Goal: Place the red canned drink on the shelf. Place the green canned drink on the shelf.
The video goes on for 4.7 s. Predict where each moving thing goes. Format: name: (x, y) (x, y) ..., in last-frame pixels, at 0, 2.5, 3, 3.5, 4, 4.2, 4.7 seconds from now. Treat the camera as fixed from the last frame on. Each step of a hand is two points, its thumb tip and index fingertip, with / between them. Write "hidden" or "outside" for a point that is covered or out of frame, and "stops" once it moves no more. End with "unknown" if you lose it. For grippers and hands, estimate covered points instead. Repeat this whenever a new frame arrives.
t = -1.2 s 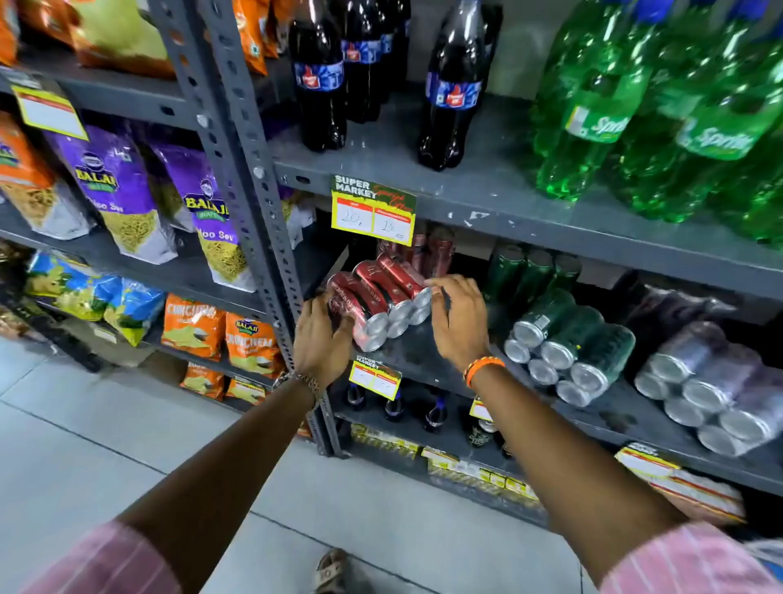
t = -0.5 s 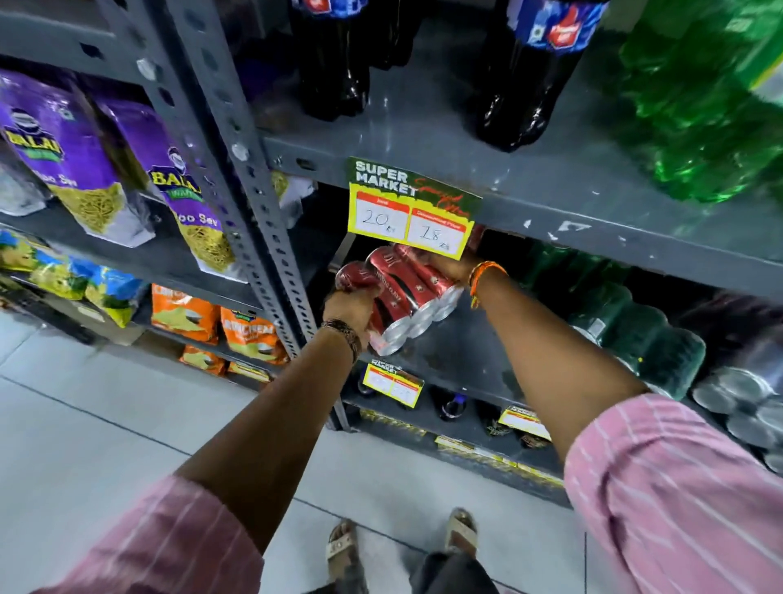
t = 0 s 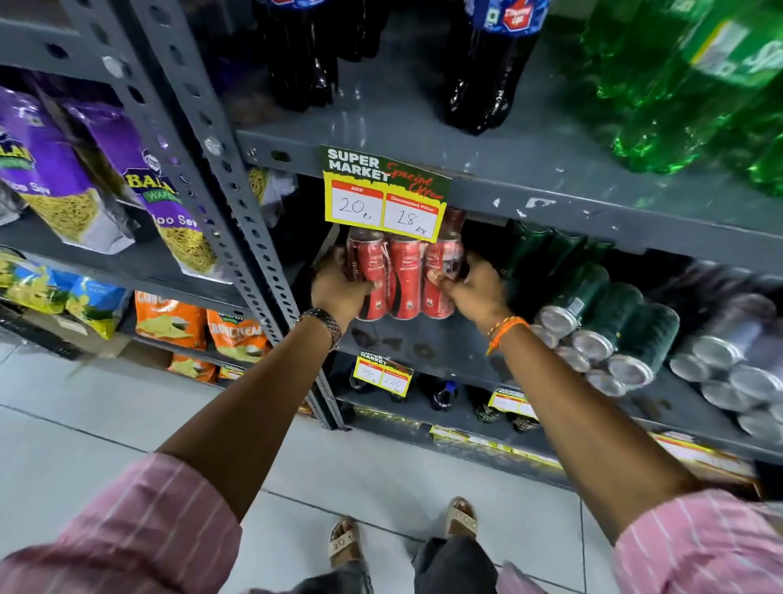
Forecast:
red Coca-Cola can six-pack: (404, 276) (387, 296) stops
left hand: (383, 286)/(364, 259) (353, 259)/(354, 256) (352, 295)/(338, 280) (407, 318)/(378, 270) (598, 299)/(562, 276) (590, 295)/(578, 310) (566, 325)/(552, 309)
right hand: (428, 278)/(439, 266) (450, 309)/(437, 289) (467, 298)/(436, 262) (558, 302)/(553, 267) (663, 319)/(674, 341) (652, 319)/(663, 348) (633, 322)/(661, 329)

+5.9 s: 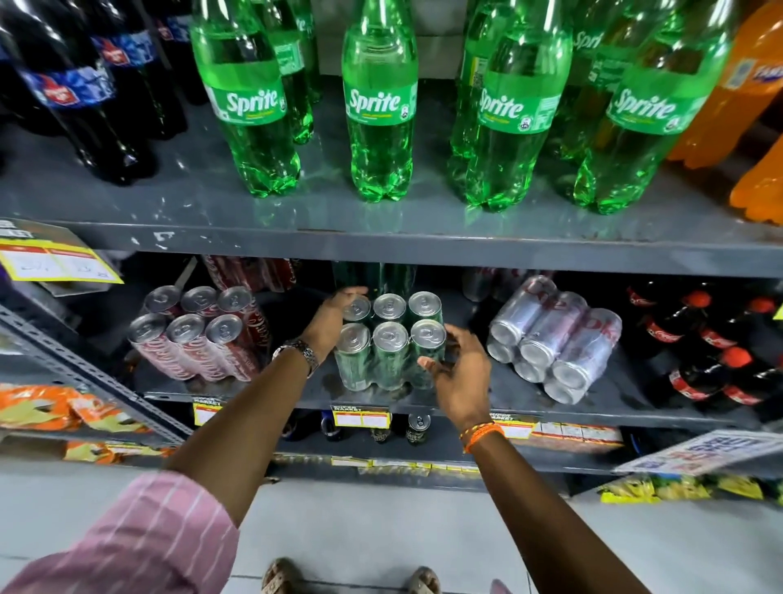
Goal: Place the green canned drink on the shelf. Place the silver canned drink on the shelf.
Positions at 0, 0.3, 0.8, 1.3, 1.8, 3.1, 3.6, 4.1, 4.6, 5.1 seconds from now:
green Sprite can six-pack: (390, 339) (391, 335) (392, 332) (387, 331) (372, 337) stops
left hand: (352, 299)/(368, 296) (344, 330)/(356, 320) (390, 262)/(390, 257) (376, 264)/(384, 272) (308, 309)/(323, 316) (543, 311)/(523, 324) (528, 334)/(505, 334) (516, 369)/(498, 347) (520, 334)/(495, 301) (519, 333)/(523, 318)
right hand: (417, 363)/(438, 326) (446, 337)/(440, 299) (387, 366)/(413, 346) (401, 374)/(418, 341) (430, 331)/(423, 306) (583, 325)/(596, 345) (578, 331)/(588, 334) (580, 365)/(599, 340) (584, 381)/(613, 350) (605, 353)/(599, 334)

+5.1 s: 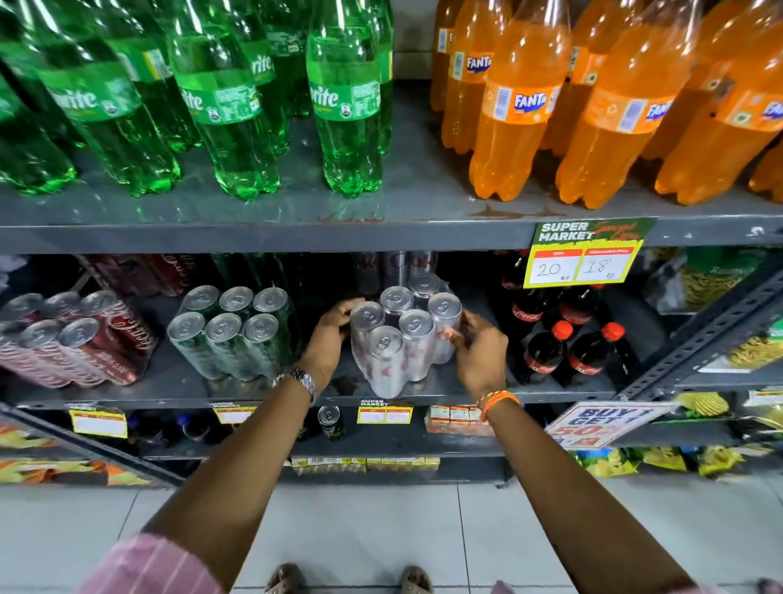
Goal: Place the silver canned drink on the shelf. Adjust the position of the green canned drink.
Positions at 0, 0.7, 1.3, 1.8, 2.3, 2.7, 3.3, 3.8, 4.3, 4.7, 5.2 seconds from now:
left hand: (352, 318)/(372, 305) (399, 268)/(406, 271) (347, 308)/(354, 304) (360, 374)/(355, 326) (369, 381)/(355, 351) (372, 383)/(358, 357) (351, 381)/(331, 343) (198, 368)/(172, 336) (210, 372)/(200, 350) (202, 381)/(195, 366) (203, 383)/(193, 366)
right hand: (455, 334)/(451, 316) (397, 372)/(426, 341) (454, 335)/(452, 308) (428, 376)/(434, 350) (434, 374)/(438, 347) (435, 377)/(442, 351) (419, 372)/(449, 326) (248, 364)/(284, 328) (248, 365)/(279, 343) (247, 375)/(274, 350) (243, 379)/(272, 354)

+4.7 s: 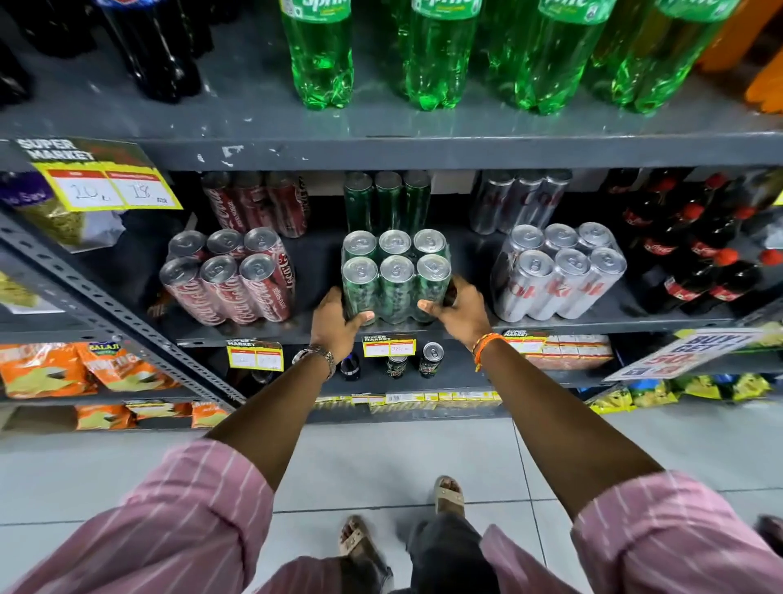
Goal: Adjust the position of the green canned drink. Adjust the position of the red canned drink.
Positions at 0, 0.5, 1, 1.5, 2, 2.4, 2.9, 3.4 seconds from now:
left hand: (375, 313)/(353, 301) (373, 315)/(353, 300) (298, 318)/(270, 285) (179, 285)/(165, 253) (180, 282)/(179, 267) (176, 289)/(173, 265) stops
right hand: (419, 306)/(434, 283) (417, 310)/(434, 287) (406, 292)/(439, 244) (249, 295)/(257, 254) (242, 292)/(252, 264) (242, 302)/(256, 271) stops

